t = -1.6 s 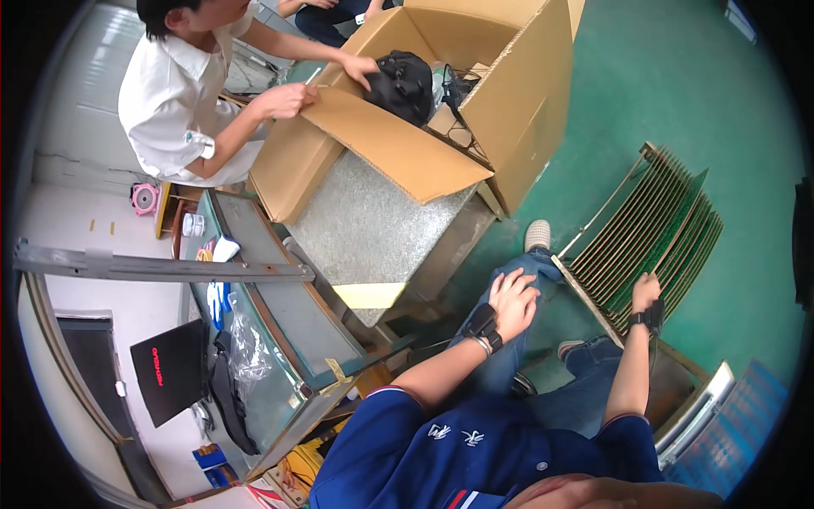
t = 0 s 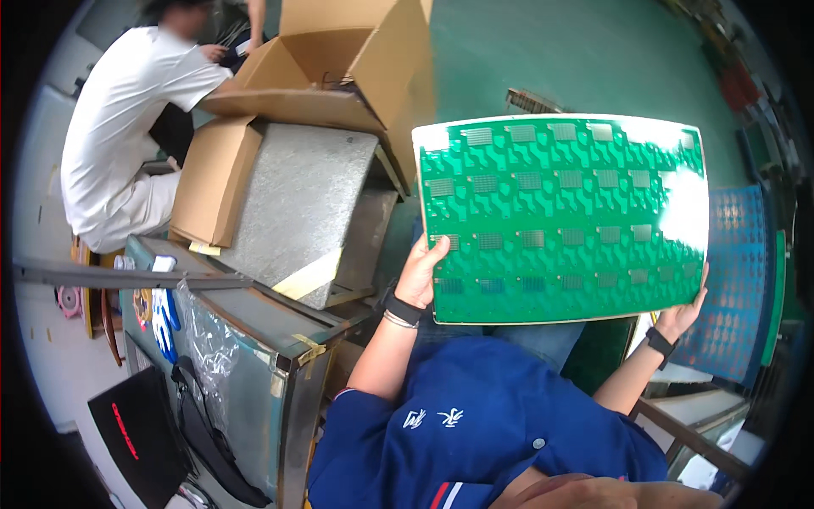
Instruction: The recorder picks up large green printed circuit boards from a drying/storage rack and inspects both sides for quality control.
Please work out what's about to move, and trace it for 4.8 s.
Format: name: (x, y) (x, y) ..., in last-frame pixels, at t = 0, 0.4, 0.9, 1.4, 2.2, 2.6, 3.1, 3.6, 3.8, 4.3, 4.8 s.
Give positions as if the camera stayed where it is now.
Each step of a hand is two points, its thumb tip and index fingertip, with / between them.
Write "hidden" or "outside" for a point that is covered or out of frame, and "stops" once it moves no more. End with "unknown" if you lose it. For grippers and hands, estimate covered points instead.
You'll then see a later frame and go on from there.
large green circuit board: (562, 219) (557, 216) (556, 212) (547, 221) (551, 234) (549, 230) (546, 234) (551, 229) (547, 230) (547, 221) (558, 246)
small flat cardboard box: (214, 181) (214, 181) (214, 181) (214, 181) (217, 176) (215, 160) (216, 179) stops
left hand: (446, 238)/(454, 221) (438, 236)/(443, 220) (441, 236)/(448, 220) (432, 226)/(451, 217) (216, 242)/(214, 254) (217, 218)/(216, 212) (382, 216)/(386, 209) (416, 238)/(424, 240) (393, 231)/(400, 232) (381, 227)/(379, 219) (412, 234)/(412, 214)
right hand: (705, 285)/(704, 263) (701, 281)/(698, 259) (697, 281)/(694, 260) (694, 274)/(689, 258) (699, 261)/(694, 247) (689, 245)/(682, 234) (677, 268)/(672, 253) (684, 287)/(679, 267) (694, 288)/(685, 264) (689, 266)/(693, 257) (687, 270)/(680, 243)

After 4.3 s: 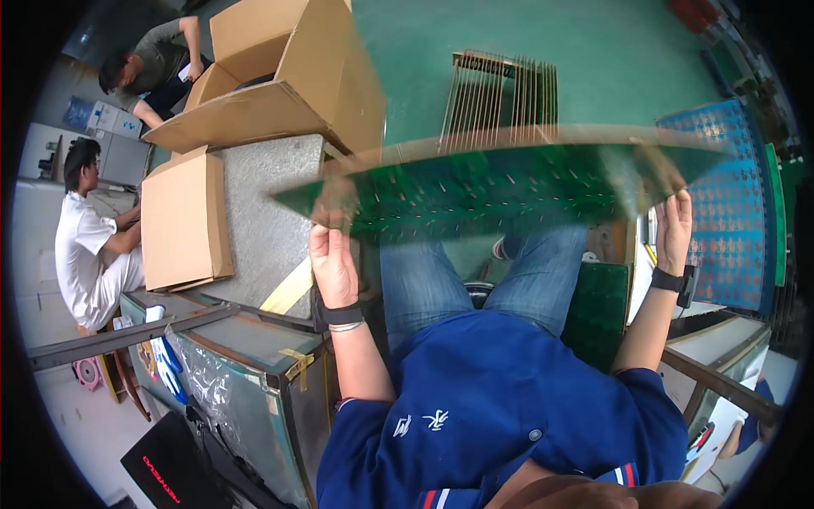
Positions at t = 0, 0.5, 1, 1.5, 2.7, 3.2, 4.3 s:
large green circuit board: (499, 185) (516, 207) (521, 204) (531, 202) (497, 192) (493, 234) (532, 199)
left hand: (333, 231)/(329, 224) (363, 231)/(359, 210) (364, 232)/(361, 211) (353, 235)/(348, 218) (337, 230)/(330, 213) (343, 234)/(335, 222) (357, 225)/(366, 210)
right hand: (672, 198)/(675, 187) (670, 203)/(656, 176) (682, 201)/(665, 180) (673, 196)/(663, 175) (676, 193)/(658, 173) (678, 194)/(674, 174) (684, 191)/(663, 161)

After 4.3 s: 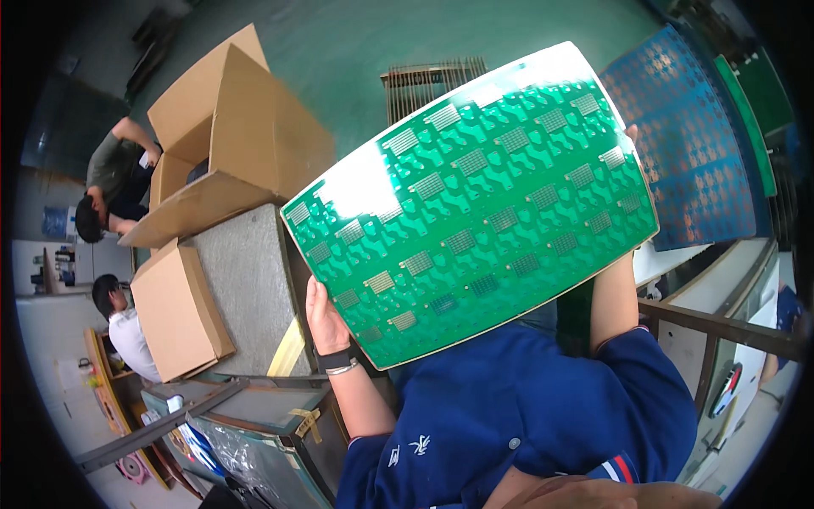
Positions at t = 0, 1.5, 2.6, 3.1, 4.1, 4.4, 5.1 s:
large green circuit board: (473, 210) (465, 95) hidden hidden hidden hidden hidden
large green circuit board: hidden hidden (452, 129) (467, 105) (437, 201) (434, 204) (425, 139)
left hand: (321, 281)/(325, 264) (359, 232)/(361, 227) (363, 230)/(365, 224) (364, 221)/(367, 217) (321, 201)/(334, 181) (318, 205)/(331, 185) (334, 224)/(334, 193)
right hand: (638, 143)/(606, 119) (483, 127)/(491, 111) (445, 168)/(449, 160) (509, 115)/(507, 119) (586, 179)/(549, 167) (585, 180)/(545, 171) (568, 148)/(549, 147)

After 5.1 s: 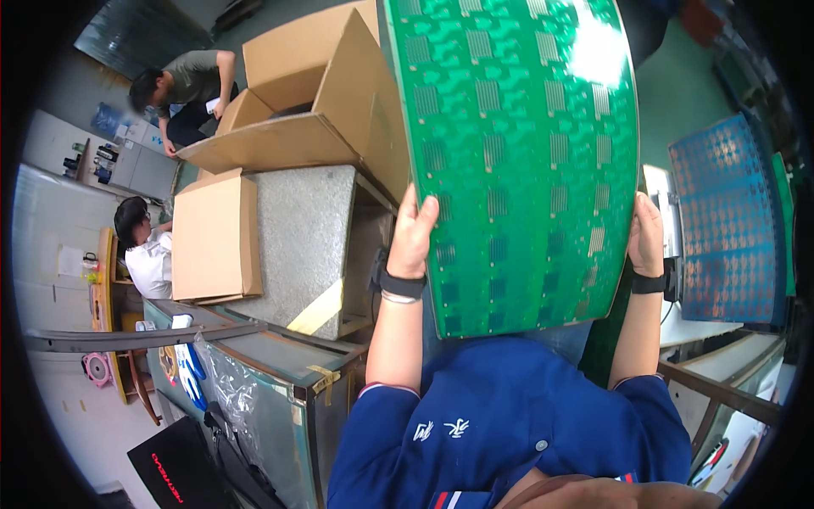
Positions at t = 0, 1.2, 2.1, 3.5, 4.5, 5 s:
large green circuit board: (524, 153) (538, 132) (541, 219) (550, 156) (536, 153) (561, 128)
left hand: (434, 197)/(438, 171) (433, 198)/(438, 185) (431, 173)/(451, 154) (445, 193)/(450, 167) (437, 189)/(432, 171) (434, 223)/(436, 219)
right hand: (639, 199)/(624, 193) (663, 202)/(658, 184) (663, 192)/(662, 165) (652, 211)/(654, 190) (614, 225)/(605, 207) (575, 160)/(583, 149)

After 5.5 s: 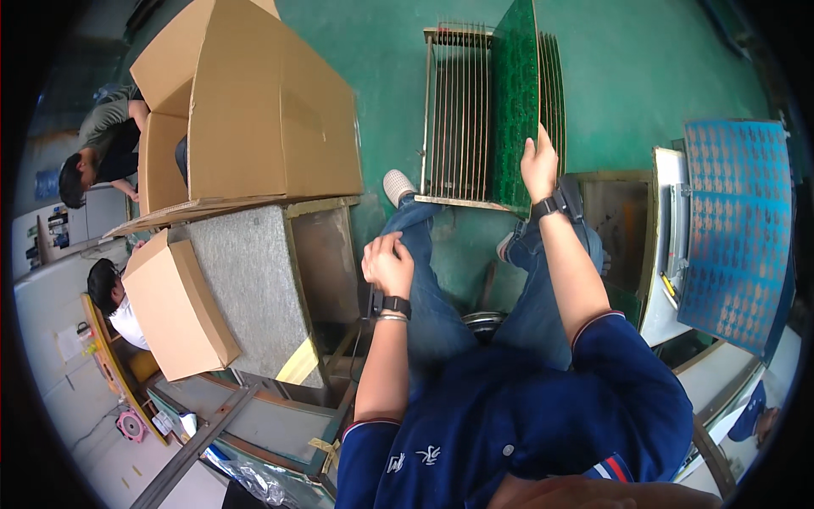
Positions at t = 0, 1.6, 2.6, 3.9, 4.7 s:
large green circuit board: hidden (566, 135) (525, 302) (555, 240) (547, 310)
left hand: (397, 242)/(398, 235) (414, 226)/(413, 220) (384, 285)/(395, 241) (384, 327)/(389, 293) (349, 315)/(372, 250)
right hand: (529, 138)/(538, 118) (675, 201)/(658, 190) (676, 299)/(662, 254) (702, 292)/(701, 265) (707, 264)/(710, 221)

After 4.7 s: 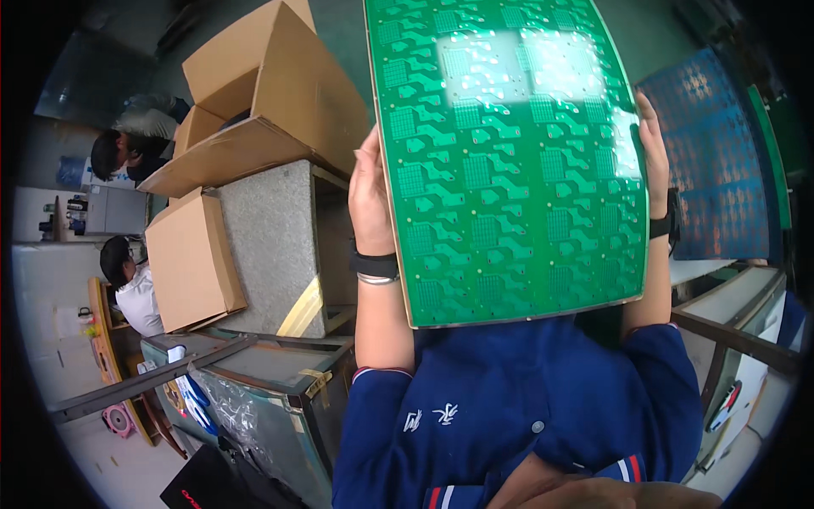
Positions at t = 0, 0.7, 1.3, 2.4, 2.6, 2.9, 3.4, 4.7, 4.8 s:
large green circuit board: (511, 155) (504, 136) (484, 84) (510, 73) (496, 81) (491, 98) (492, 102) hidden hidden
left hand: (364, 147)/(384, 119) (382, 164)/(382, 135) (391, 171)/(384, 141) (399, 203)/(404, 193) (406, 202)/(413, 195) (407, 204)/(411, 197) unknown
right hand: (642, 121)/(633, 95) (634, 133)/(628, 106) (625, 136)/(625, 111) (549, 91)/(551, 78) (519, 99)/(525, 86) (508, 108)/(512, 94) (485, 124)/(487, 107) (633, 143)/(612, 136) (632, 144)/(610, 135)

